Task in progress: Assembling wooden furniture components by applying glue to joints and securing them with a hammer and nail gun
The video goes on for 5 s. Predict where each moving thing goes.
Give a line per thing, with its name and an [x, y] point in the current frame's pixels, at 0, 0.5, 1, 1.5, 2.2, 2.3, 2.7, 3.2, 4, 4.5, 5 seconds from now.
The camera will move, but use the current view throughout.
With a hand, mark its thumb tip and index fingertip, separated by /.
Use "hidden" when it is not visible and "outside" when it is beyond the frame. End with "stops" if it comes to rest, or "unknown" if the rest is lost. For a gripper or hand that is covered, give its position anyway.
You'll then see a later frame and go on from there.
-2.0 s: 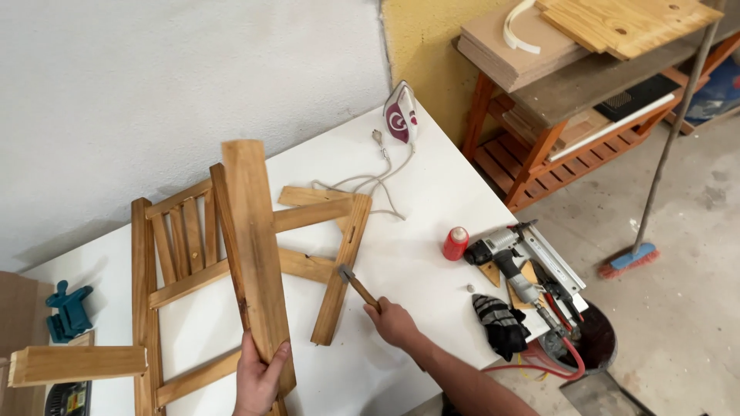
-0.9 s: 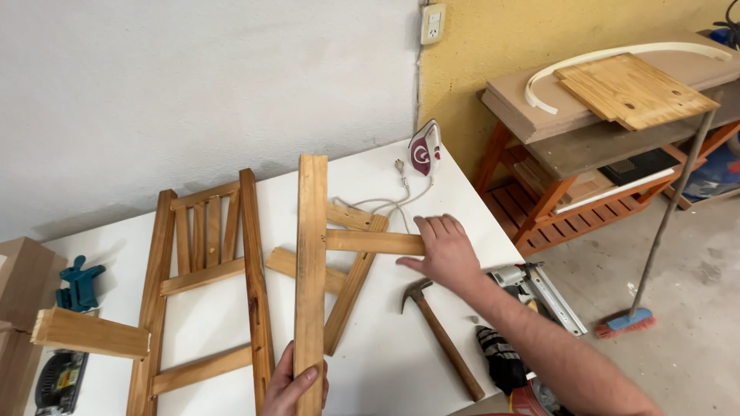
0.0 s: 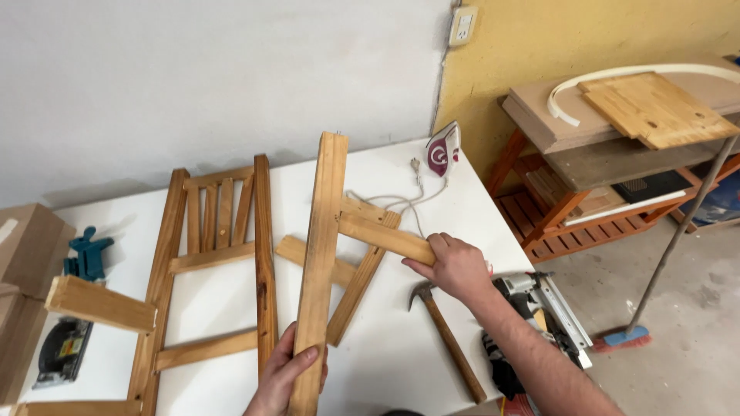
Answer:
long wooden chair leg: [319, 275] [331, 280] [327, 271] [331, 269] [331, 281] [331, 288] [333, 284] [347, 284] [329, 280] [351, 287] [353, 290]
short wooden rail: [395, 242] [412, 246] [422, 237] [406, 245] [415, 259] [421, 264] [427, 258] [414, 268] [431, 248] [415, 272] [416, 274]
left hand: [317, 352]/[320, 338] [323, 360]/[328, 329] [299, 355]/[310, 331] [326, 347]/[333, 327] [314, 371]/[326, 347] [302, 378]/[321, 354] [294, 370]/[314, 342] [346, 360]/[348, 330] [295, 355]/[309, 340] [351, 357]/[356, 339] [354, 361]/[357, 340]
right hand: [406, 265]/[436, 251] [425, 269]/[451, 255] [441, 262]/[471, 246] [420, 273]/[451, 262] [429, 285]/[459, 275] [441, 286]/[471, 271] [448, 284]/[476, 269] [425, 299]/[458, 295] [456, 272]/[485, 259] [423, 299]/[456, 297] [425, 302]/[459, 301]

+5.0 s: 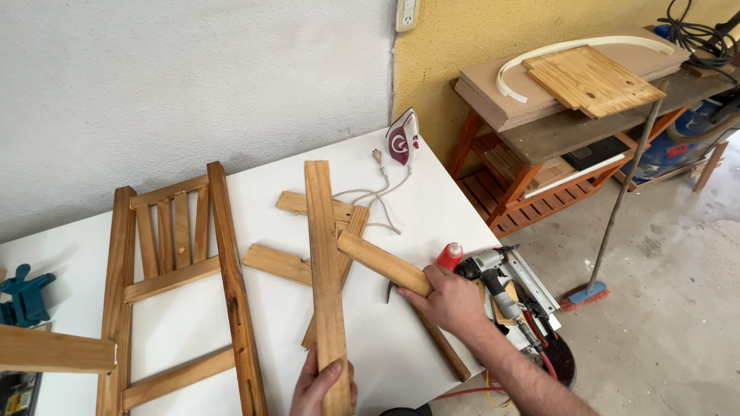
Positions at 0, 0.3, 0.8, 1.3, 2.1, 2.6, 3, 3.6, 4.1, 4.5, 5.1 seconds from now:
long wooden chair leg: [327, 291] [323, 296] [335, 295] [350, 299] [343, 308] [348, 302] [357, 309] [347, 326] [336, 316] [353, 307] [358, 296]
short wooden rail: [390, 266] [415, 263] [395, 276] [403, 279] [444, 283] [402, 285] [401, 291] [446, 309] [428, 297] [394, 301] [385, 301]
left hand: [337, 364]/[338, 341] [288, 388]/[308, 367] [337, 357]/[337, 342] [355, 352]/[358, 351] [303, 364]/[318, 363] [347, 353]/[348, 352] [365, 350]/[367, 350] [300, 376]/[321, 379] [306, 370]/[321, 364] [357, 359]/[357, 359] [375, 349]/[374, 343]
right hand: [401, 293]/[434, 288] [440, 287]/[449, 251] [404, 303]/[436, 303] [408, 308]/[441, 313] [465, 310]/[485, 293] [408, 318]/[438, 324] [405, 320]/[435, 327] [467, 330]/[483, 312] [448, 324]/[469, 316] [399, 343]/[419, 339] [387, 338]/[405, 343]

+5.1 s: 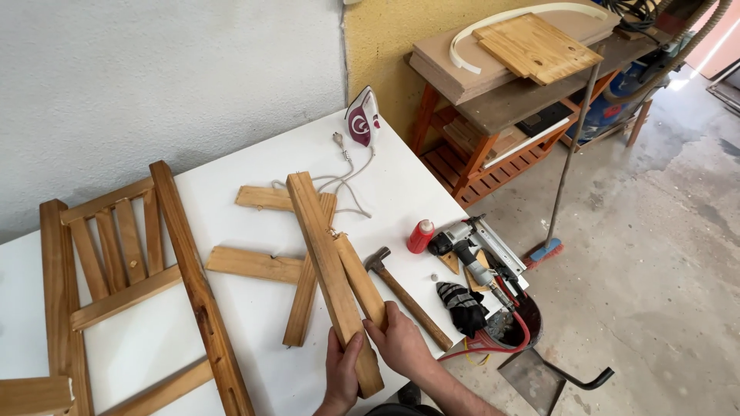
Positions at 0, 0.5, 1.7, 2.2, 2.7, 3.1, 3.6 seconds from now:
long wooden chair leg: [334, 283] [316, 319] [396, 303] [551, 320] [596, 310] [611, 310] [626, 301]
short wooden rail: [362, 284] [434, 272] [391, 334] stops
left hand: [357, 333]/[355, 327] [276, 364]/[293, 373] [364, 380]/[378, 361] [525, 356]/[518, 348] [594, 345]/[574, 339] [611, 348]/[582, 338] [611, 345]/[591, 335]
right hand: [368, 320]/[386, 323] [462, 290]/[459, 265] [444, 280]/[440, 276] [583, 301]/[586, 303] [604, 288]/[600, 286] [598, 291]/[593, 291] [631, 286]/[628, 288]

